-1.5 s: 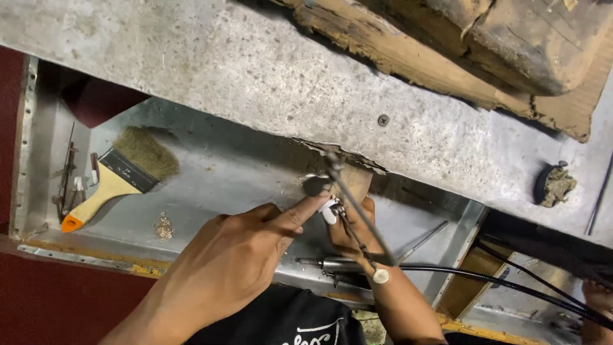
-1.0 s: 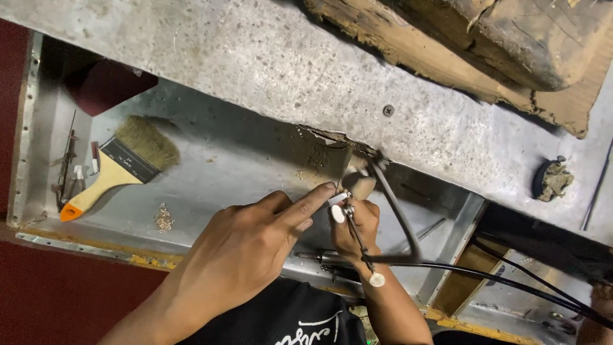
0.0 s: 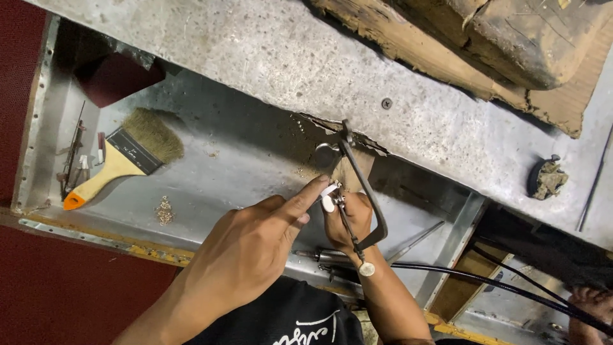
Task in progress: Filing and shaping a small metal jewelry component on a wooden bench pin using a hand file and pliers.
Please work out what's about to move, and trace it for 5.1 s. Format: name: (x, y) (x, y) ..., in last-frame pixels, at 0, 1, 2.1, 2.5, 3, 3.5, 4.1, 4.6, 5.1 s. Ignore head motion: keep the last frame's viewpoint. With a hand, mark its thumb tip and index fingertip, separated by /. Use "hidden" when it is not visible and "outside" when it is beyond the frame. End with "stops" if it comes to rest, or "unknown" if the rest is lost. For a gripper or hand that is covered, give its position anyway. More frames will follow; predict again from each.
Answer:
jeweler's saw: (362, 196) (364, 205) (366, 202) (369, 200) (353, 201) (370, 200) (371, 205) (377, 208) (386, 203)
left hand: (291, 226)/(324, 176) (296, 224)/(321, 174) (289, 228)/(324, 177) (291, 225)/(324, 177) (289, 222)/(319, 173) (297, 225)/(327, 179) (307, 231)/(332, 180) stops
right hand: (331, 197)/(340, 214) (331, 207)/(335, 219) (336, 188)/(335, 209) (334, 195)/(340, 218) (334, 196)/(328, 197) (338, 198)/(344, 217) (340, 197)/(346, 216) (342, 203)/(347, 220) (342, 205)/(346, 217)

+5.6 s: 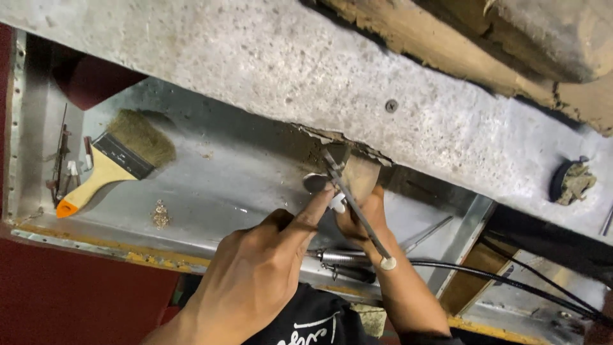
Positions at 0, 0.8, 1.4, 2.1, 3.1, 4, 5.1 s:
jeweler's saw: (356, 209) (358, 217) (365, 221) (344, 211) (348, 220) (351, 220) (335, 200)
right hand: (346, 195)/(344, 202) (349, 200)/(362, 209) (356, 211)/(359, 226) (345, 205)/(355, 214) (342, 210)/(344, 210) (351, 208)/(349, 220) (343, 194)/(351, 208)

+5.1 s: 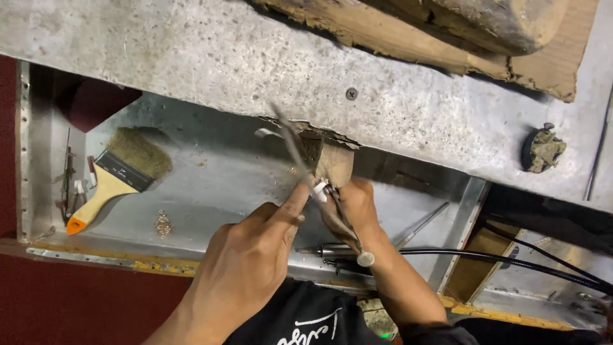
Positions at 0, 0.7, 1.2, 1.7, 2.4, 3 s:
jeweler's saw: (324, 196) (429, 225) (351, 264) (301, 230) (351, 232) (386, 204)
red and black handled pliers: (317, 190) (305, 212) hidden hidden (210, 211) (200, 177)
left hand: (289, 231)/(305, 183) (276, 250)/(303, 203) unknown
right hand: (331, 189)/(339, 202) (336, 210)/(354, 228) (337, 236)/(335, 223) (316, 230)/(318, 213) (389, 242)/(383, 219) (396, 213)/(412, 193)

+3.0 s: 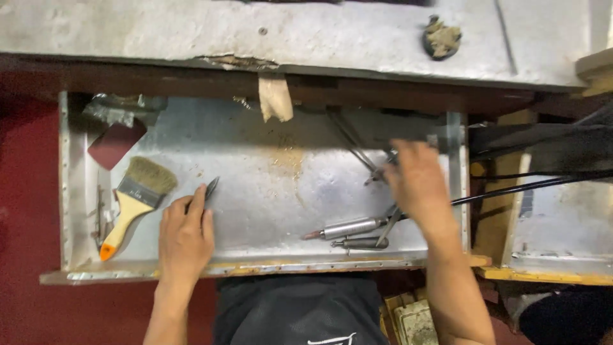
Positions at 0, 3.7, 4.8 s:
red and black handled pliers: (208, 193) (198, 219) (198, 219)
left hand: (209, 213)/(205, 188) (376, 218)/(380, 206) (289, 226)/(295, 208)
right hand: (384, 173)/(392, 149) (336, 121)/(350, 113) (356, 139)/(323, 146)

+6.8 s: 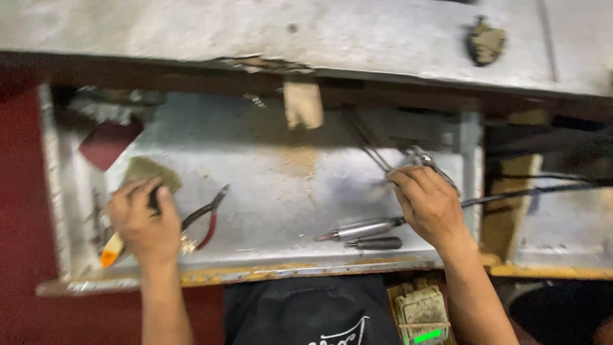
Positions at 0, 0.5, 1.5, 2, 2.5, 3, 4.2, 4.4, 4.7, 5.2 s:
red and black handled pliers: (206, 218) (206, 218) (206, 218) (214, 207) (242, 214) (286, 235) (297, 245) (297, 243) (292, 249) (298, 252)
metal hand file: (388, 179) (357, 146) (272, 239) (312, 193) (315, 186) (333, 177) (347, 185) (342, 188) (328, 188) (350, 169)
small metal jewelry piece: hidden hidden hidden hidden hidden (317, 206) (329, 214) (327, 214) (318, 214) (325, 216)
left hand: (162, 188)/(158, 182) (252, 220)/(249, 207) (282, 238)/(284, 216) (215, 215)/(207, 194) (246, 217)/(253, 198) (271, 247)/(300, 200) (284, 260)/(310, 212) (284, 256)/(308, 209) (280, 260)/(300, 214) (287, 268)/(305, 216)
right hand: (396, 181)/(391, 176) (385, 155)/(388, 154) (295, 237)/(291, 230) (315, 210)/(314, 203) (316, 207)/(317, 199) (321, 206)/(322, 201) (333, 216)/(330, 210) (331, 215)/(328, 211) (322, 216)/(320, 210) (329, 215)/(324, 214)

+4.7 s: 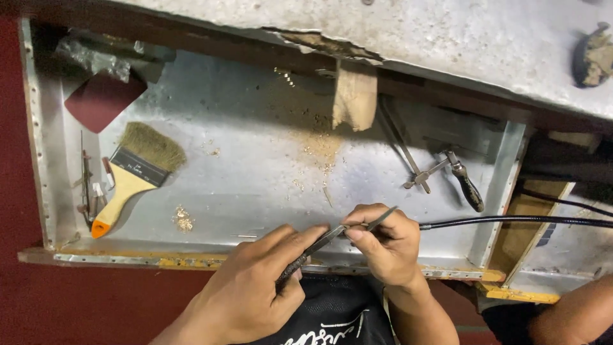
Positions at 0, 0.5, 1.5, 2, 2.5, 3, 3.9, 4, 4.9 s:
red and black handled pliers: (306, 254) (316, 258) (322, 233) hidden hidden hidden hidden hidden hidden
metal hand file: (379, 220) (405, 199) (386, 176) (359, 171) (366, 161) (370, 137) (362, 175) (365, 150) (356, 174)
small metal jewelry piece: (346, 227) (354, 230) (354, 171) (354, 131) (352, 128) stops
left hand: (299, 274)/(325, 224) (306, 284)/(331, 228) (322, 247)/(336, 189) (322, 183)/(343, 128) (318, 183)/(342, 125) (316, 182)/(340, 124) (319, 182)/(344, 127) stops
right hand: (350, 230)/(347, 222) (358, 231)/(350, 226) (374, 208)/(358, 194) (358, 218)/(368, 185) (359, 206)/(371, 176) (360, 195)/(372, 164) (360, 210)/(371, 181) (358, 199)/(371, 170) (345, 213)/(365, 188)

